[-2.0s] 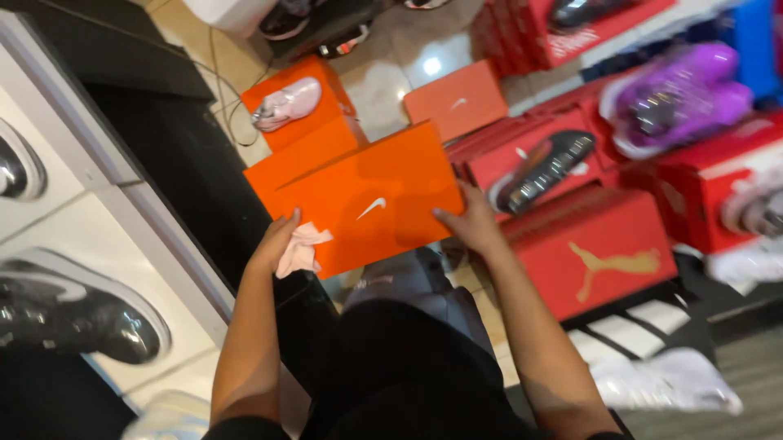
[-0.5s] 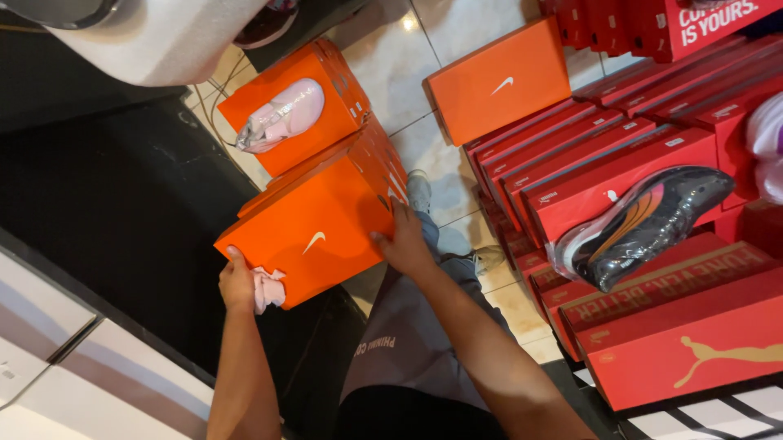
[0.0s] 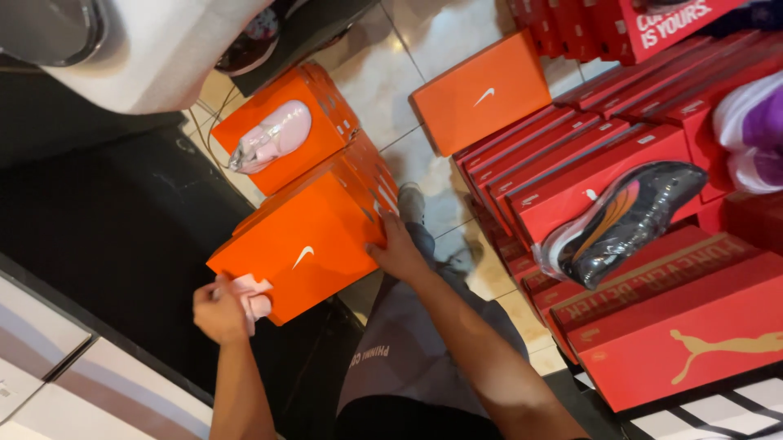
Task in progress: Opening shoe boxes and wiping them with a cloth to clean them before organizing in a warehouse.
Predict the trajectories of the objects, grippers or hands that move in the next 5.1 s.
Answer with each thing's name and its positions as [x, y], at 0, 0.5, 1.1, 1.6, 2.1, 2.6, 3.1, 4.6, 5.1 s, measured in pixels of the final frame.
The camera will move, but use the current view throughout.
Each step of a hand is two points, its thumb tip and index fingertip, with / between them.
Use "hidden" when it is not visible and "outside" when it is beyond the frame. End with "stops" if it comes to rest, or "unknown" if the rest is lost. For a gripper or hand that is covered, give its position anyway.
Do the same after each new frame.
orange Nike shoe box: [301, 254] [392, 409] stops
orange Nike shoe box: [482, 94] [482, 94] [478, 111] [462, 140] [456, 127] [484, 150] outside outside [782, 436]
pink cloth: [250, 299] [407, 202] [462, 125] [497, 140] [499, 124] [579, 167] outside outside outside
left hand: [222, 274]/[219, 285] [371, 196]/[391, 191] [437, 155]/[425, 160] [420, 160]/[404, 162] [414, 152]/[407, 157] [399, 196]/[402, 192] [585, 412]/[544, 348] outside/[775, 355] [749, 382]/[710, 331]
right hand: [366, 246]/[380, 206] [399, 251]/[416, 194] [469, 128]/[477, 103] [496, 137]/[516, 124] [502, 114]/[509, 100] [606, 163]/[603, 128] outside outside outside

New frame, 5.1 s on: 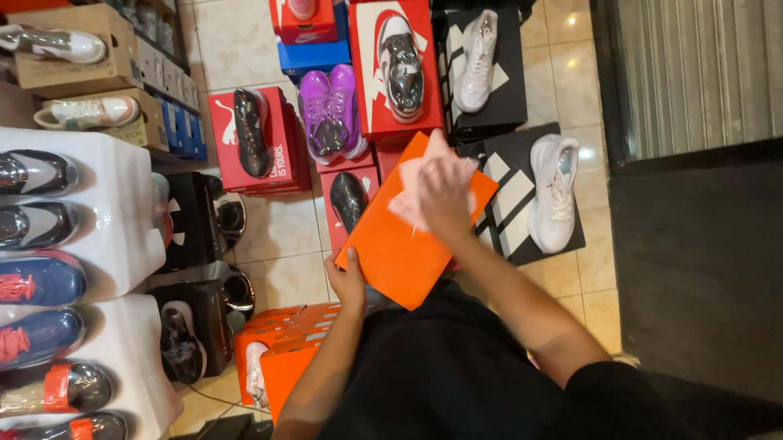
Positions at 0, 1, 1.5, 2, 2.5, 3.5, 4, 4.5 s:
orange Nike shoe box: [414, 222] [435, 215] [445, 214] [437, 210] [433, 210] [449, 210] [450, 224] [449, 224]
pink cloth: [428, 183] [417, 236] [443, 140] [350, 248] [401, 157] [436, 238] [417, 152] [427, 156]
left hand: [352, 246]/[339, 247] [440, 255]/[428, 228] [444, 137]/[422, 129] [360, 228]/[368, 223] [401, 146]/[405, 148] [415, 198]/[399, 178] [421, 212]/[404, 188] [417, 217]/[402, 193]
right hand: [420, 199]/[421, 182] [453, 224]/[458, 196] [437, 228]/[463, 191] [436, 228]/[463, 189] [428, 227]/[455, 191] [439, 262]/[440, 242] [425, 171]/[422, 164] [421, 148]/[422, 140]

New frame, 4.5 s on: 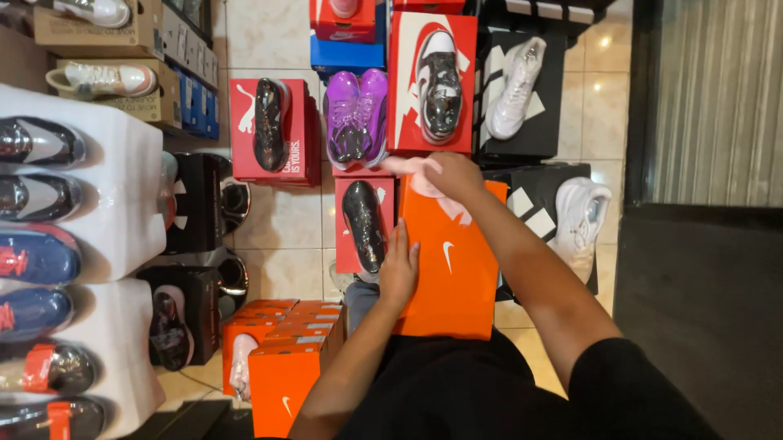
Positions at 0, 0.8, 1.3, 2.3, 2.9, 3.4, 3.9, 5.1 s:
orange Nike shoe box: [448, 257] [443, 249] [442, 252] [443, 247] [451, 236] [447, 238] [439, 249] [460, 272]
pink cloth: [431, 183] [407, 232] [418, 234] [489, 191] [503, 305] [470, 308] [474, 310] [417, 260]
left hand: [416, 247]/[402, 221] [401, 242]/[400, 224] [401, 238]/[395, 214] [406, 232]/[397, 208] [411, 232]/[399, 210] [410, 236]/[396, 213] [418, 257]/[406, 229] [403, 241]/[419, 232]
right hand: [424, 175]/[426, 166] [419, 258]/[413, 242] [423, 243]/[421, 223] [493, 187]/[495, 184] [515, 293]/[502, 279] [487, 303]/[476, 286] [479, 295]/[476, 291] [512, 276]/[519, 238]

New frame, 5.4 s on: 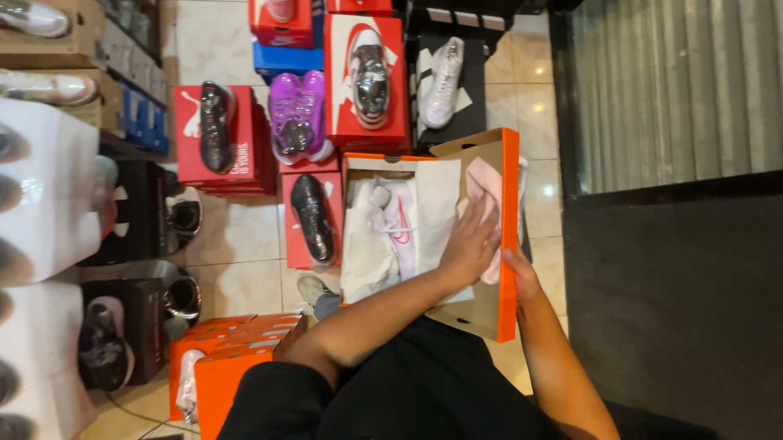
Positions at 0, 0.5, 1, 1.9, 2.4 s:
orange Nike shoe box: [410, 235] [441, 211] [426, 209] [439, 205] [394, 212]
pink cloth: [483, 210] [485, 204] [514, 210] [462, 172] [384, 235]
left hand: [491, 235]/[494, 200] [502, 220]/[488, 192] [533, 235]/[539, 203] [479, 188]/[471, 163] [385, 247]/[386, 226]
right hand: [514, 250]/[501, 232] [548, 232]/[532, 199] [539, 225]/[521, 211] [533, 217]/[522, 198] [455, 220]/[475, 185]

